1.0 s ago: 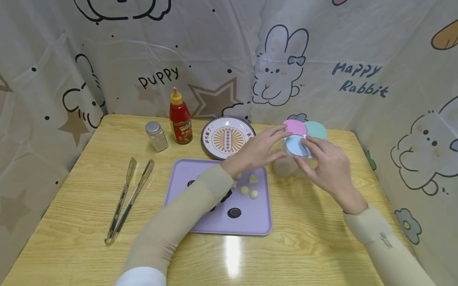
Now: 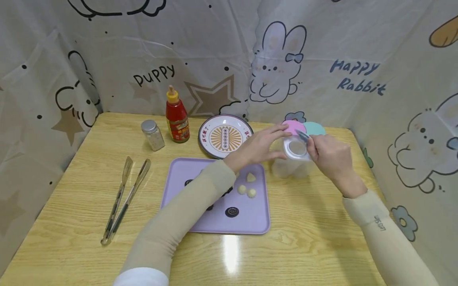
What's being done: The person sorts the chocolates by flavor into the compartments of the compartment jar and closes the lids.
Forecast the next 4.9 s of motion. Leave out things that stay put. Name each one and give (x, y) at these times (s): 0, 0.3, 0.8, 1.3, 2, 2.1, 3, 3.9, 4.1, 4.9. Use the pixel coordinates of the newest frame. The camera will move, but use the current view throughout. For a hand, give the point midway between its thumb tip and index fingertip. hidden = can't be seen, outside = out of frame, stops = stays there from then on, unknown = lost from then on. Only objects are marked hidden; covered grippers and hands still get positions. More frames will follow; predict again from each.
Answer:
metal tongs: (125, 199) (125, 199) (125, 199) (125, 199) (125, 199) (125, 199) (127, 196) (128, 182) (131, 178) (149, 186)
blue flip lid: (301, 138) (304, 135) (310, 129) stops
left hand: (287, 146) (287, 146) (285, 147) (284, 147) (247, 152) (229, 155) (129, 203) (124, 191) (127, 187) (146, 189)

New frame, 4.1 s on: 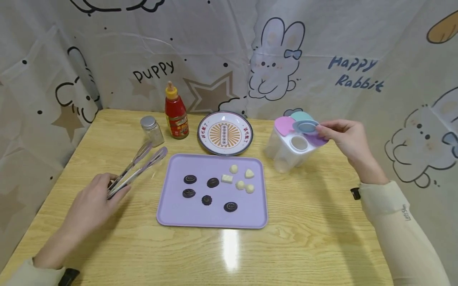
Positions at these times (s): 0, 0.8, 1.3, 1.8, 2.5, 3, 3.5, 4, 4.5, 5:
metal tongs: (131, 173) (148, 180) (150, 181) (156, 180) (159, 179) (164, 178) (178, 169) (219, 151) (260, 139) (275, 135)
oval dark chocolate: (190, 180) (190, 180) (190, 180) (193, 178) (195, 177) (195, 177) (212, 167) (252, 151) (293, 143) (300, 141)
left hand: (127, 182) (145, 184) (147, 186) (149, 187) (153, 184) (156, 184) (170, 176) (206, 156) (244, 142) (259, 137)

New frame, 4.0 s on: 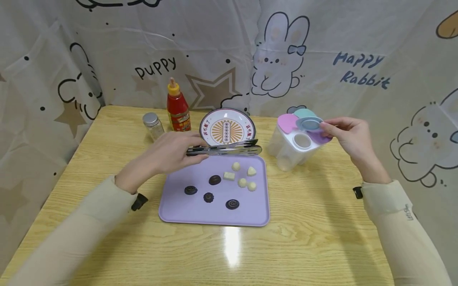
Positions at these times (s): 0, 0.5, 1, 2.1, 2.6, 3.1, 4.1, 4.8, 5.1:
metal tongs: (220, 149) (263, 138) (277, 134) (241, 136) (194, 156) (186, 172) (188, 177) (190, 172) (190, 177)
oval dark chocolate: (254, 149) (296, 141) (304, 139) (284, 162) stops
left hand: (208, 154) (246, 140) (262, 135) (228, 139) (184, 160) (177, 176) (179, 179) (181, 176) (181, 180)

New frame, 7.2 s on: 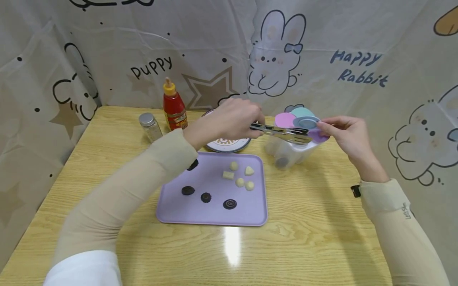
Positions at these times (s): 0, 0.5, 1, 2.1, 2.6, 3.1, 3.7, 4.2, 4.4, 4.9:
metal tongs: (276, 131) (262, 133) (193, 151) (144, 188) (150, 191) (153, 190) (157, 188) (163, 186) (163, 187) (179, 171)
oval dark chocolate: (188, 191) (188, 191) (188, 191) (188, 191) (188, 191) (190, 191) (194, 191) (196, 190) (197, 189) (215, 173)
left hand: (261, 132) (246, 133) (182, 154) (135, 190) (142, 193) unknown

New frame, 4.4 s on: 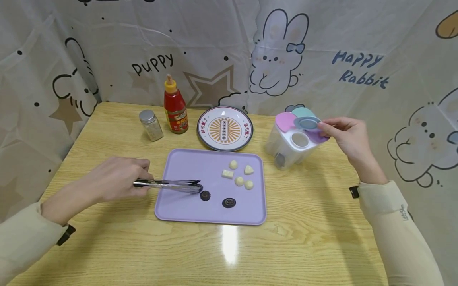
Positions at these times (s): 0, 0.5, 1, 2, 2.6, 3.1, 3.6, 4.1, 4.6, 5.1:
metal tongs: (163, 184) (179, 169) (227, 144) (274, 130) (258, 134) (205, 152) (172, 174) (168, 192) (172, 195) (174, 194)
oval dark chocolate: (197, 188) (215, 172) (262, 149) (300, 136) hidden hidden hidden hidden hidden hidden
left hand: (151, 186) (166, 171) (212, 143) (256, 129) (242, 134) (192, 154) (162, 176) (160, 194) stops

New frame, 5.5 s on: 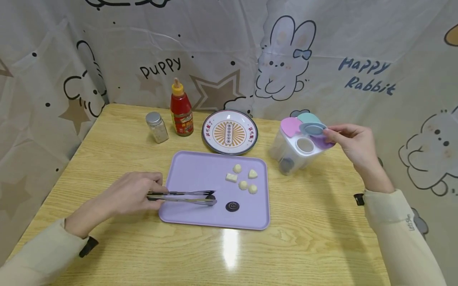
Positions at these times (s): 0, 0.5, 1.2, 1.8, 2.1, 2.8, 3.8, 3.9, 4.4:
metal tongs: (178, 197) (178, 194) (185, 192) (187, 194) (187, 194) (206, 168) (279, 136) stops
round fluted dark chocolate: (210, 198) (206, 199) (213, 199) (214, 200) (216, 199) (241, 172) (308, 140) (308, 141) hidden
left hand: (167, 197) (165, 195) (165, 193) (172, 195) (175, 194) (193, 170) (261, 135) stops

